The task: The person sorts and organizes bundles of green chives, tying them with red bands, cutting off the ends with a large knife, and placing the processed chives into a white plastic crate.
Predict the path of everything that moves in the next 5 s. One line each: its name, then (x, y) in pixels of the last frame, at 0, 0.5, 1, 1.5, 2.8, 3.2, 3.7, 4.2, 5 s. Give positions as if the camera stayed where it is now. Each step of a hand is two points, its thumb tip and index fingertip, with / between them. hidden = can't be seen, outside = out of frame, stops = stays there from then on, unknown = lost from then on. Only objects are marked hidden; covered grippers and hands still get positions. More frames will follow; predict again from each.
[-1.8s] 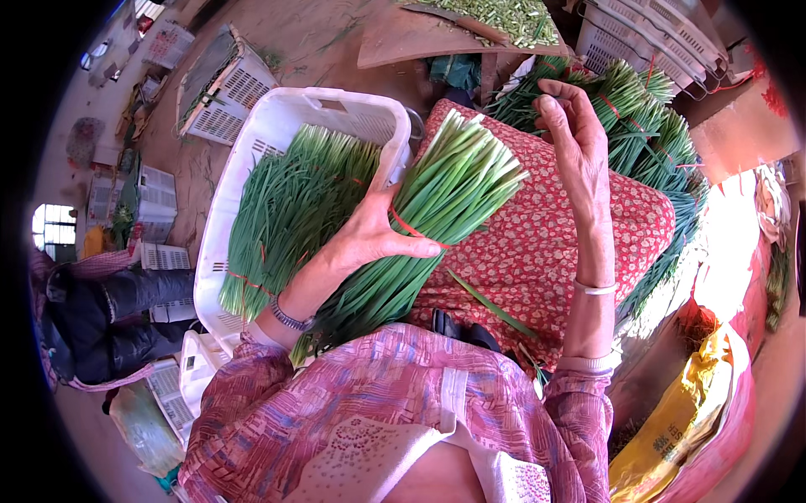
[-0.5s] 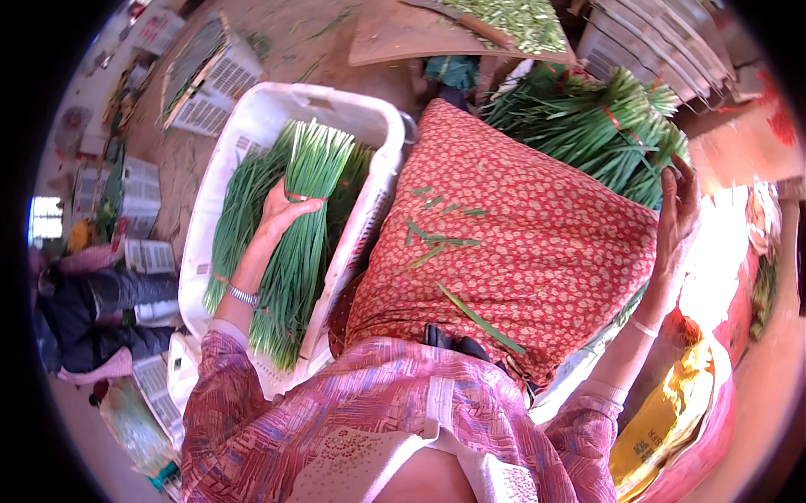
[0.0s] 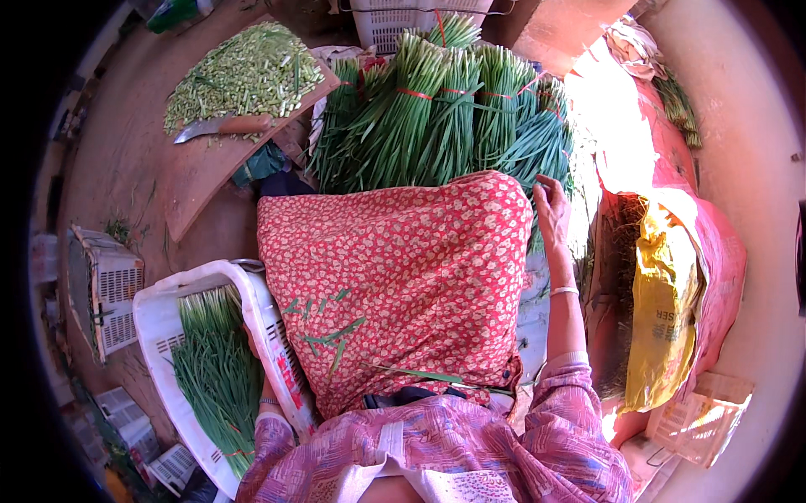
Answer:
chive bundle tied with red band: (252, 371) hidden hidden hidden (214, 404) stops
chive bundle tied with long-tailed red band: (539, 148) (539, 148) (545, 153) outside (264, 314) (269, 324) (276, 340) (276, 350) (276, 357)
left hand: (264, 332)/(245, 330) (249, 370)/(228, 367) (207, 246)/(179, 225) outside (237, 241)/(258, 205) (248, 253)/(267, 216) (261, 279)/(284, 223) (289, 275)/(288, 221) (283, 308)/(293, 237)
right hand: (536, 187)/(539, 178) (549, 140)/(562, 145) (544, 149)/(568, 143) (508, 54)/outside (251, 235)/(253, 203) (270, 252)/(273, 227) (249, 171)/(261, 156) (229, 225)/(207, 202) (222, 223)/(216, 198)

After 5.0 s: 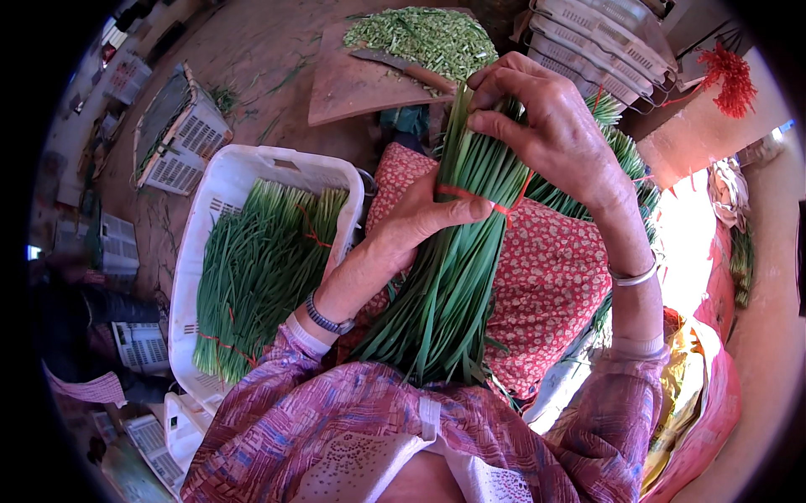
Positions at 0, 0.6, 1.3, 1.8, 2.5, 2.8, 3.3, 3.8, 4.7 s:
chive bundle tied with long-tailed red band: (456, 239) (459, 245) (424, 216) (384, 148) (270, 80) (310, 111) (298, 103) (300, 104) (295, 110)
large knife with wooden handle: (404, 67) (404, 67) (404, 67) (398, 63) (390, 59) (407, 68) (409, 63) (406, 74) (396, 76)
left hand: (491, 206)/(487, 175) (457, 153)/(489, 160) (407, 144)/(443, 143) (341, 65)/(408, 59) (311, 61)/(318, 21) (357, 100)/(363, 68) (375, 90)/(362, 58) (377, 87)/(364, 67) (376, 90)/(367, 56)
right hand: (476, 122)/(481, 105) (472, 102)/(478, 84) (485, 124)/(502, 128) (438, 139)/(428, 147) (392, 77)/(403, 69) (421, 79)/(429, 66) (425, 99)/(436, 85) (424, 113)/(435, 100) (407, 99)/(421, 93)

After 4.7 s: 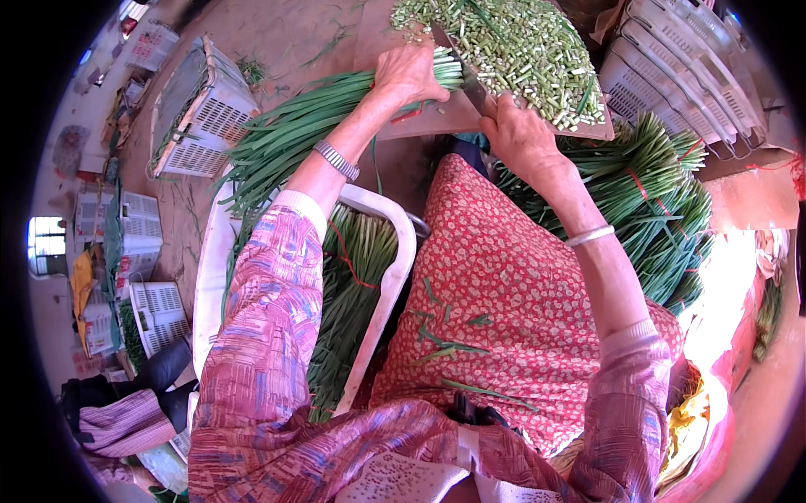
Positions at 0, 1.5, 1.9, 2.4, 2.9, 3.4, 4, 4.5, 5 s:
chive bundle tied with long-tailed red band: (330, 111) (437, 181) (456, 259) (476, 331) (469, 332) (464, 342) (463, 327) (474, 343) (485, 303)
large knife with wooden handle: (469, 79) (600, 279) stops
left hand: (440, 93)/(429, 44) (421, 236)/(419, 184) (435, 297)/(427, 242) (475, 347)/(465, 297) (447, 343)/(452, 304) (447, 354)/(445, 304) (469, 356)/(462, 310) (479, 360)/(469, 318) (471, 347)/(462, 303)
right hand: (483, 117)/(501, 109) (434, 230)/(474, 141) (503, 268)/(504, 213) (517, 322)/(538, 314) (509, 303)/(508, 283) (489, 323)/(500, 312) (503, 297)/(516, 293) (464, 334)/(482, 315) (639, 275)/(600, 251)

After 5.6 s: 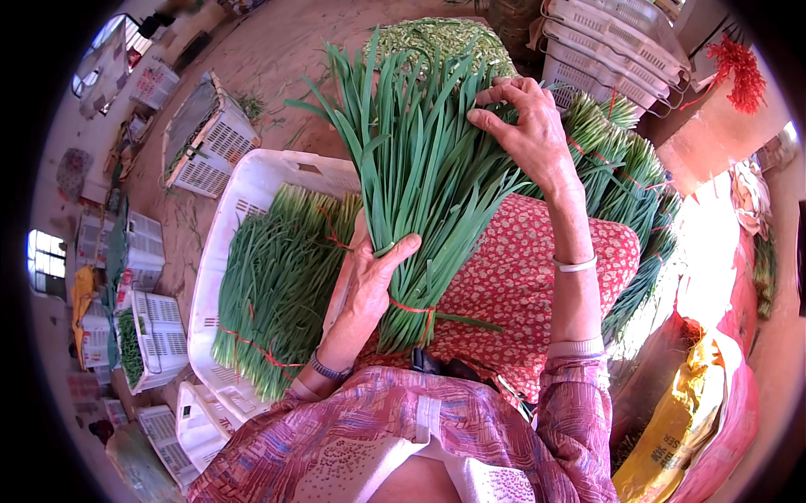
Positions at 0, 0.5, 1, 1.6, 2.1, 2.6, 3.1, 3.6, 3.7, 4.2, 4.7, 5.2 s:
chive bundle tied with long-tailed red band: (422, 201) (422, 202) (416, 202) (414, 204) (401, 198) (495, 184) (424, 154) (402, 165) (391, 170) (402, 198) (405, 202) (406, 205)
left hand: (415, 241)/(412, 218) (412, 241)/(410, 218) (408, 240)/(406, 220) (407, 239)/(404, 218) (384, 219)/(383, 200) (420, 166)/(433, 173) (410, 176)/(421, 161) (386, 206)/(389, 171) (381, 215)/(386, 178) (389, 241)/(395, 206) (389, 247)/(394, 214) (380, 263)/(385, 224)
right hand: (474, 116)/(485, 99) (466, 114)/(478, 108) (469, 115)/(475, 109) (461, 113)/(464, 109) (542, 78)/(563, 67) (503, 220)/(474, 217) (448, 235)/(441, 215) (517, 108)/(524, 99) (568, 103)/(574, 96) (508, 140)/(514, 122) (467, 154)/(478, 152) (566, 131)/(554, 120)

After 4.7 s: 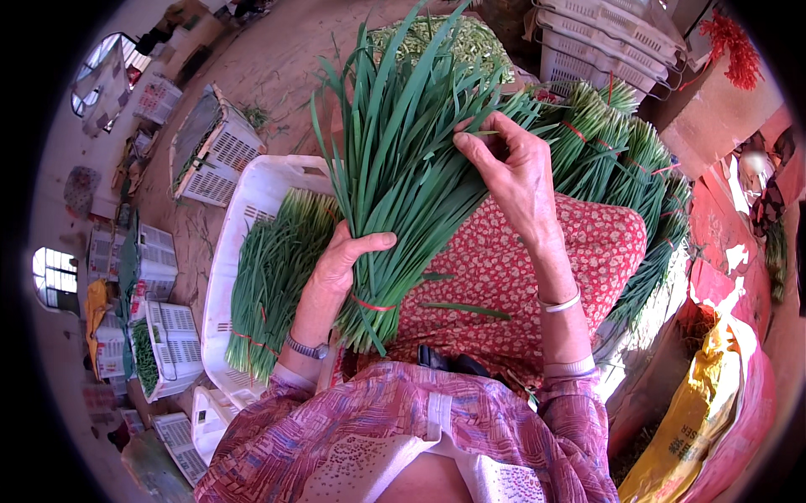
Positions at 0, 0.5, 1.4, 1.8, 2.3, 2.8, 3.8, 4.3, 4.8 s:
chive bundle tied with long-tailed red band: (403, 195) (405, 197) (411, 199) (410, 200) (407, 200) (411, 199) (404, 209) (413, 211) (396, 213)
left hand: (391, 241)/(395, 208) (384, 258)/(388, 219) (387, 264)/(391, 223) (385, 264)/(391, 225) (388, 266)/(391, 228) (393, 267)/(395, 230) (417, 255)/(408, 221) (417, 256)/(404, 216) (385, 234)/(391, 216)
right hand: (460, 142)/(471, 141) (558, 112)/(546, 103) (524, 128)/(523, 126) (512, 137)/(509, 133) (607, 82)/(590, 68) (501, 106)/(504, 91) (407, 133)/(415, 120) (472, 63)/(469, 65) (457, 203)/(466, 190)

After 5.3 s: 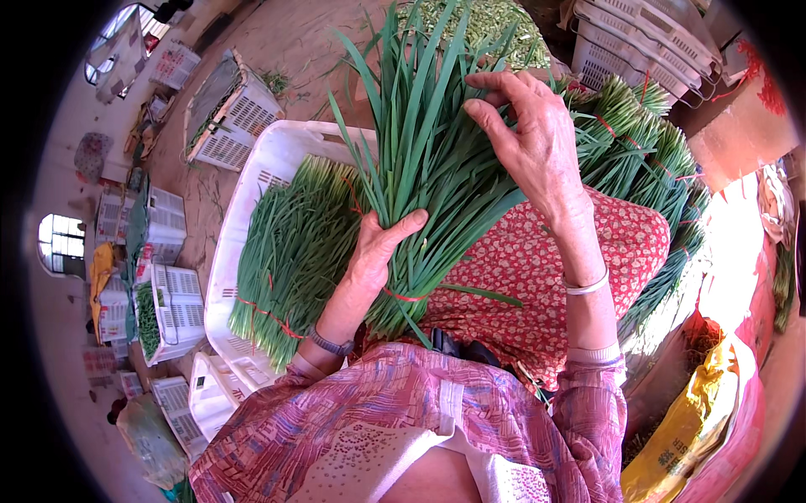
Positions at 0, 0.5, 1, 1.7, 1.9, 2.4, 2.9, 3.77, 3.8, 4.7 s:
chive bundle tied with long-tailed red band: (428, 189) (432, 189) (439, 190) (449, 208) (512, 92) (520, 52) (458, 130) (304, 259) (308, 261) (332, 242)
left hand: (422, 219)/(424, 199) (427, 219)/(426, 197) (424, 173)/(433, 151) (450, 166)/(474, 113) (446, 139)/(464, 132) (581, 106)/outside (472, 117)/(468, 58) (311, 229)/(315, 202) (316, 227)/(319, 202) (353, 224)/(340, 199)
right hand: (474, 111)/(483, 93) (480, 117)/(482, 119) (519, 146)/(521, 101) (482, 219)/(453, 156) (495, 147)/(536, 76) (534, 47)/(554, 17) (588, 24)/(554, 2) (440, 239)/(442, 219) (444, 237)/(446, 218) (483, 211)/(489, 192)

